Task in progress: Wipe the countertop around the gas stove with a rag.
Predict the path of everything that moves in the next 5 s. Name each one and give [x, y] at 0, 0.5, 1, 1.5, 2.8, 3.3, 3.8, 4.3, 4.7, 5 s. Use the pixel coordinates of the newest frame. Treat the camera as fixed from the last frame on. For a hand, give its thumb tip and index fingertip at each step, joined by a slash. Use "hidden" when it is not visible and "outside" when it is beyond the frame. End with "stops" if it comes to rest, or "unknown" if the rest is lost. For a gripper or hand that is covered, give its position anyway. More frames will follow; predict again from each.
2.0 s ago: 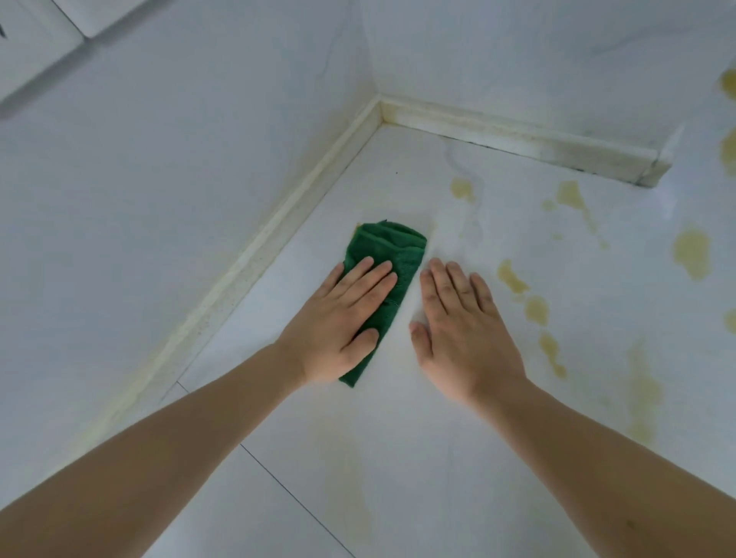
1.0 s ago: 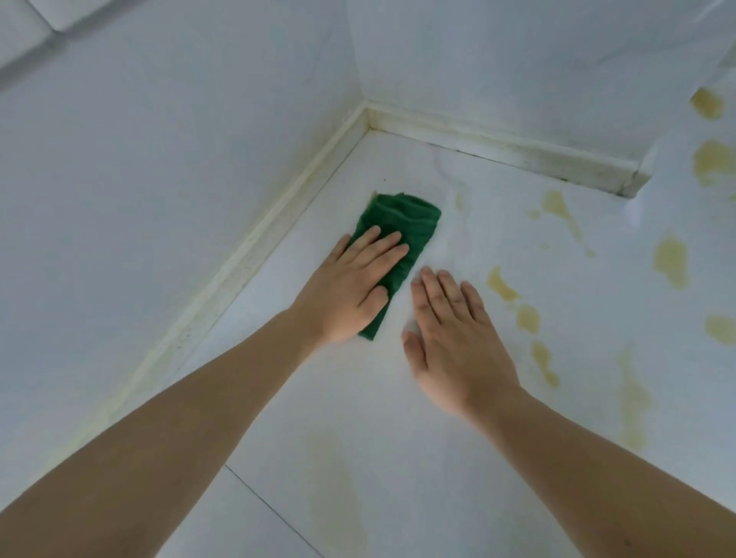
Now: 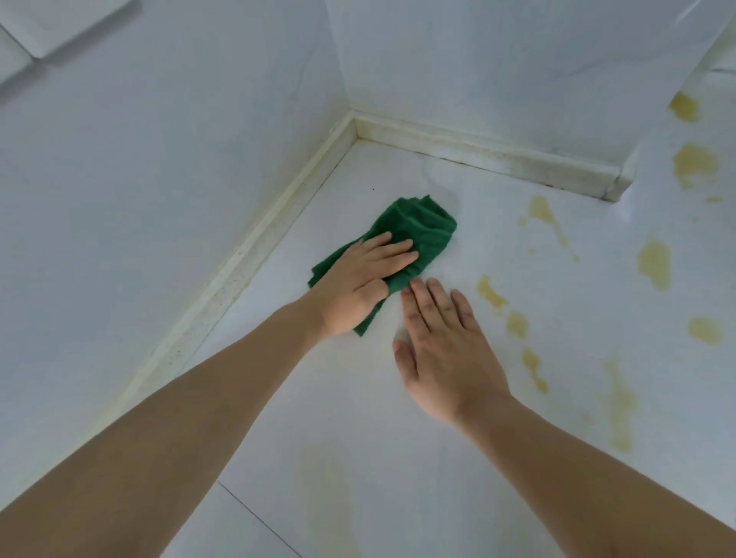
green cleaning rag: [389, 254] [381, 227] [376, 208] [446, 236] [516, 229] [507, 297] [503, 232] [515, 317] [542, 228] [558, 330]
left hand: [383, 275]/[410, 254] [380, 244]/[398, 212] [381, 221]/[391, 188] [482, 249]/[465, 215] [551, 240]/[550, 199] [547, 314]/[543, 262] [537, 245]/[537, 204] [563, 335]/[546, 279] [588, 240]/[575, 197] [603, 376]/[584, 314]
right hand: [400, 335]/[410, 284] [401, 335]/[412, 281] [432, 326]/[413, 283] outside outside [735, 322]/outside outside outside [730, 328]/outside outside

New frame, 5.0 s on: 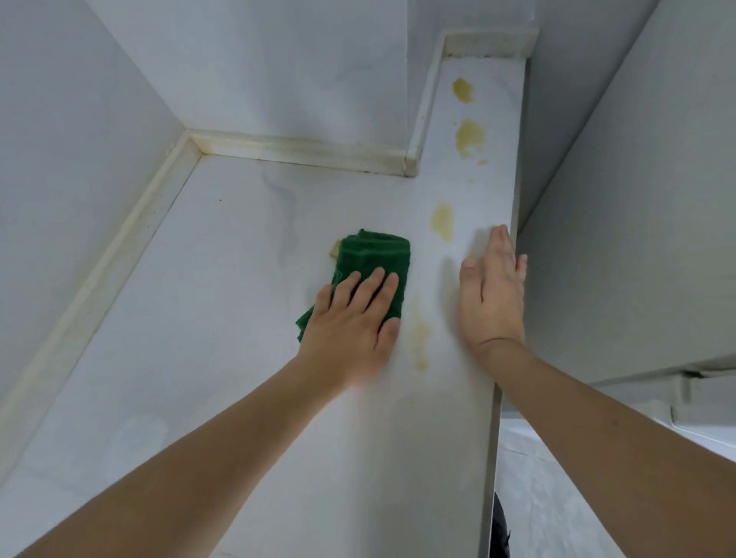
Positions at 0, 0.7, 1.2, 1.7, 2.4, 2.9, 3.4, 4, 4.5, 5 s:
green cleaning rag: [363, 290] [363, 236] [408, 368] [441, 297] [432, 295] [413, 222] [451, 262] [468, 170] [477, 225] [459, 155]
left hand: [391, 317]/[388, 272] [393, 236]/[381, 203] [428, 394]/[423, 338] [463, 304]/[444, 259] [365, 236]/[352, 204] [353, 227]/[336, 197] [353, 228]/[335, 198] [355, 229]/[337, 197] [355, 228]/[336, 197] [406, 231]/[422, 206]
right hand: [474, 258]/[499, 225] [481, 257]/[506, 225] [527, 259]/[537, 246] [557, 291]/[552, 282] [407, 281]/[404, 238] [395, 215]/[378, 187] [432, 247]/[432, 210] [450, 155]/[475, 130] [448, 216]/[463, 180] [434, 148]/[435, 119]

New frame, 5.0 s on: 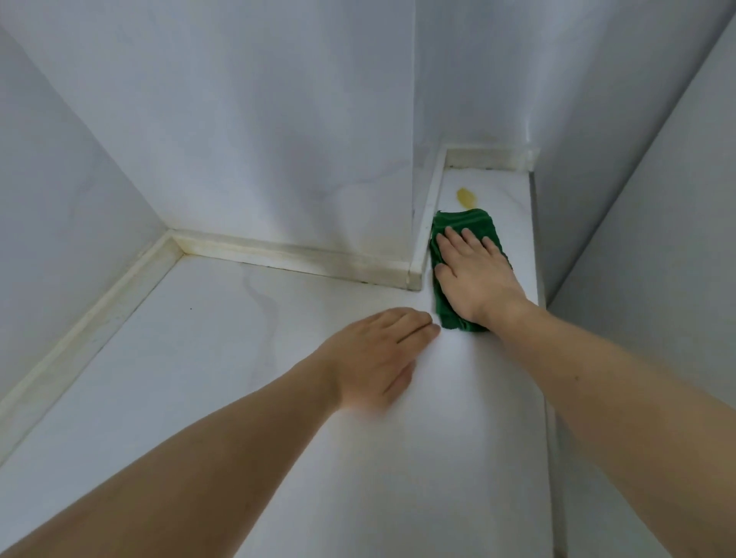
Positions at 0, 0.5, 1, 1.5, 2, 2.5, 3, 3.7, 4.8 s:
green cleaning rag: [469, 267] [469, 220] [479, 223] [476, 193] [474, 191] [496, 191] [472, 194] [494, 194] [474, 201]
left hand: [411, 361]/[429, 326] [419, 343]/[442, 302] [458, 336]/[488, 307] stops
right hand: [441, 260]/[440, 229] [449, 218]/[447, 193] [461, 219]/[457, 193] [463, 188]/[464, 166] [457, 187]/[458, 166] [477, 192]/[500, 171] [458, 195]/[456, 170] [477, 191]/[498, 169] [464, 196]/[460, 172]

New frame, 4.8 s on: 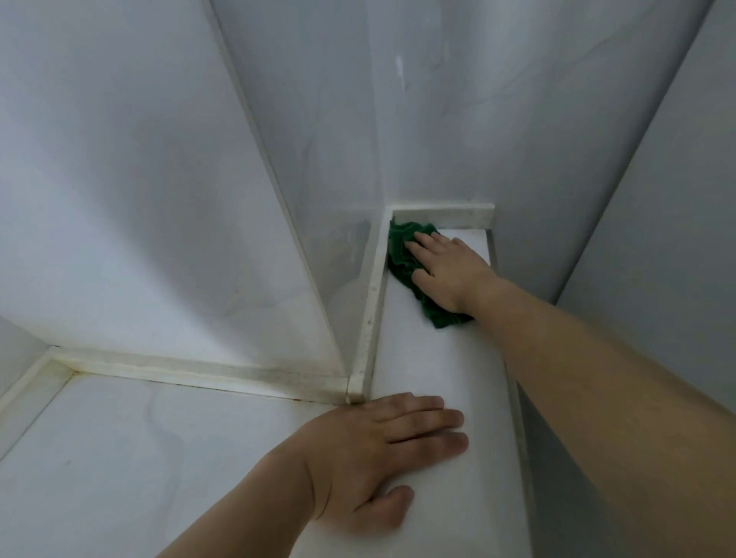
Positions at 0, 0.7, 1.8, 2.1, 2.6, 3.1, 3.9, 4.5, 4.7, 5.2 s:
green cleaning rag: [428, 270] [457, 257] [423, 264] [424, 280] [424, 258] [425, 285] [425, 298] [423, 260] [422, 263] [420, 337]
left hand: [413, 476]/[456, 423] [411, 480]/[458, 426] [409, 477]/[455, 425] [411, 476]/[456, 424] [413, 474]/[456, 426] [405, 477]/[458, 427] [406, 475]/[459, 426] [408, 475]/[456, 424] [405, 477]/[454, 429] [327, 542]/[339, 460]
right hand: [415, 268]/[409, 238] [434, 258]/[466, 233] [412, 264]/[408, 247] [411, 277]/[403, 244] [407, 254]/[403, 221] [410, 282]/[404, 252] [414, 302]/[414, 287] [402, 254]/[404, 220] [404, 259]/[406, 229] [400, 339]/[397, 295]

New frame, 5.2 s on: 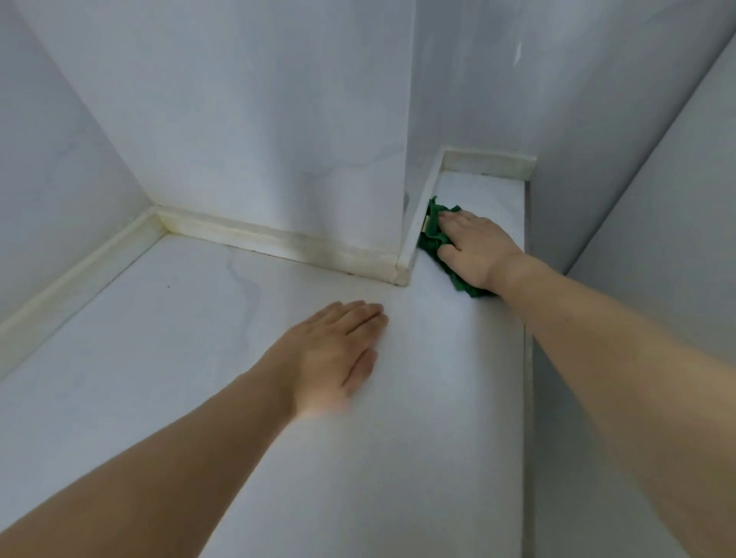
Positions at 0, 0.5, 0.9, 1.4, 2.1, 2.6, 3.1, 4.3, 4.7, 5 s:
green cleaning rag: [455, 249] [428, 353] [289, 450] [236, 423] outside outside outside hidden outside hidden
left hand: [373, 351]/[381, 316] [236, 441]/[227, 378] [103, 492]/[106, 431] outside outside outside outside unknown
right hand: [440, 243]/[441, 213] [405, 355]/[401, 305] [248, 466]/[247, 387] [190, 421]/[205, 364] outside outside outside outside outside unknown

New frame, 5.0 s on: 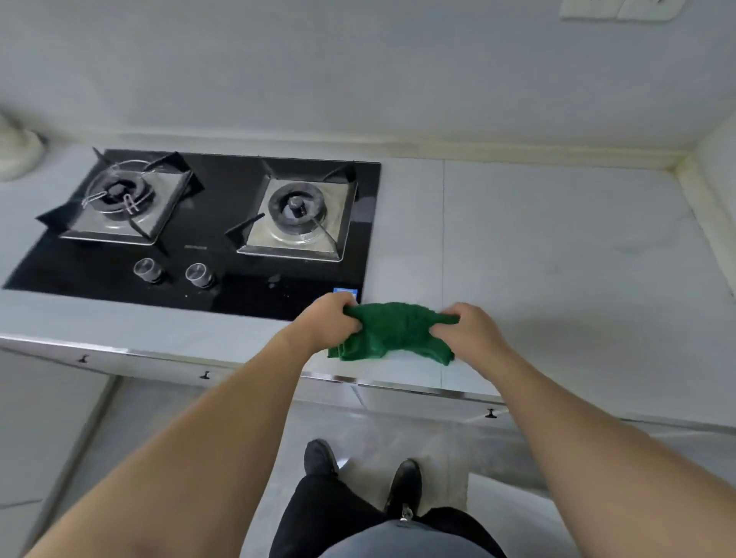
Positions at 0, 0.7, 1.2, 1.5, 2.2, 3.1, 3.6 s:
green cleaning rag: [393, 330] [173, 406] [153, 512] outside outside outside outside
left hand: [355, 323]/[356, 320] [124, 427]/[124, 421] outside outside outside unknown
right hand: [437, 329]/[436, 322] [201, 369]/[206, 364] [174, 458]/[172, 452] [149, 525]/[145, 520] outside outside outside

